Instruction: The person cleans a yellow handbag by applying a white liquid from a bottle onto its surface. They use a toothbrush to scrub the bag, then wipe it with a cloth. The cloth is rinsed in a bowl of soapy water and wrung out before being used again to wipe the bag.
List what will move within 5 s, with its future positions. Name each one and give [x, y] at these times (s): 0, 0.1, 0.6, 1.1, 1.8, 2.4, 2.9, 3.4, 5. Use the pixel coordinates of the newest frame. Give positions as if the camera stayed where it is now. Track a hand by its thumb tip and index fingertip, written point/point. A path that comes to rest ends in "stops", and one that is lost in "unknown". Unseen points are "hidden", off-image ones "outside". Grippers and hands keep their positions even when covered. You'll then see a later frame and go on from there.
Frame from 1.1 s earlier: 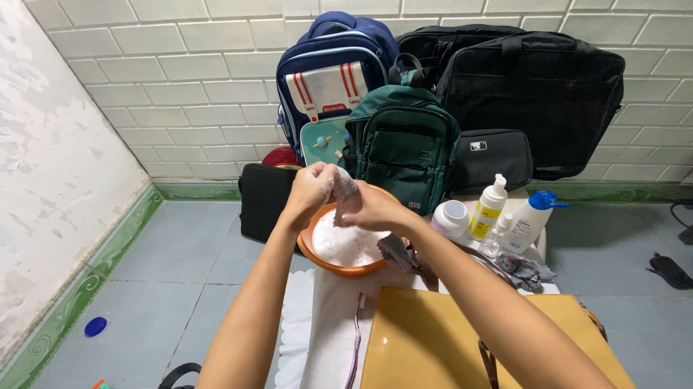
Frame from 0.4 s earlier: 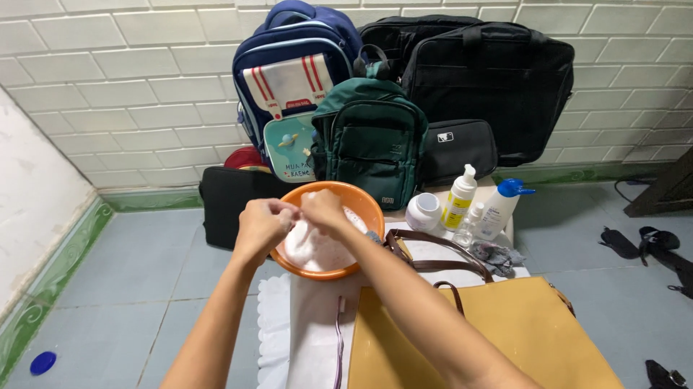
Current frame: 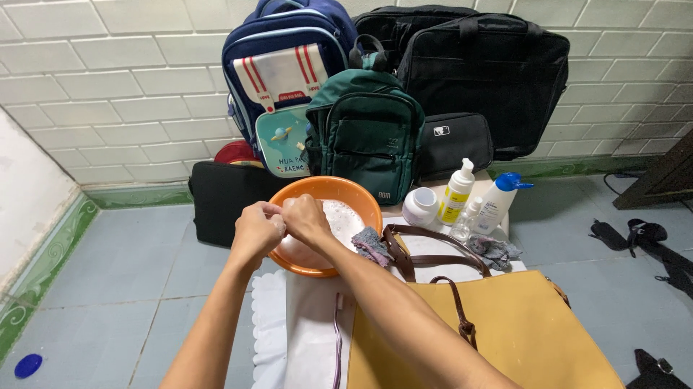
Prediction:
pink and grey wet cloth: [282, 223] [279, 225] [287, 222] [277, 276] stops
grey cloth: [495, 252] [495, 252] [495, 252] [495, 252] [495, 252] [495, 252] [495, 252] [495, 252] outside
left hand: [277, 223]/[282, 213] [279, 216]/[284, 209] [287, 218]/[283, 211] [265, 279]/[270, 287] [273, 150]/[278, 140] [314, 189]/[294, 204] unknown
right hand: [282, 204]/[284, 219] [281, 202]/[279, 222] [298, 222]/[289, 208] [299, 250]/[290, 249] [301, 132]/[289, 117] [415, 173]/[447, 175] [631, 319]/[656, 349] outside outside

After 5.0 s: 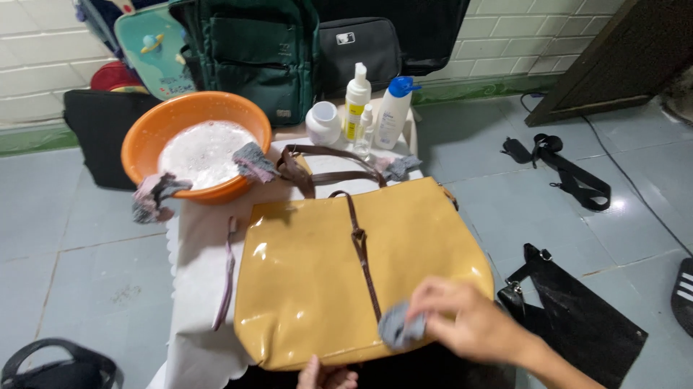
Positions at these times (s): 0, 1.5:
left hand: [312, 358]/[342, 361] [301, 321]/[309, 281]

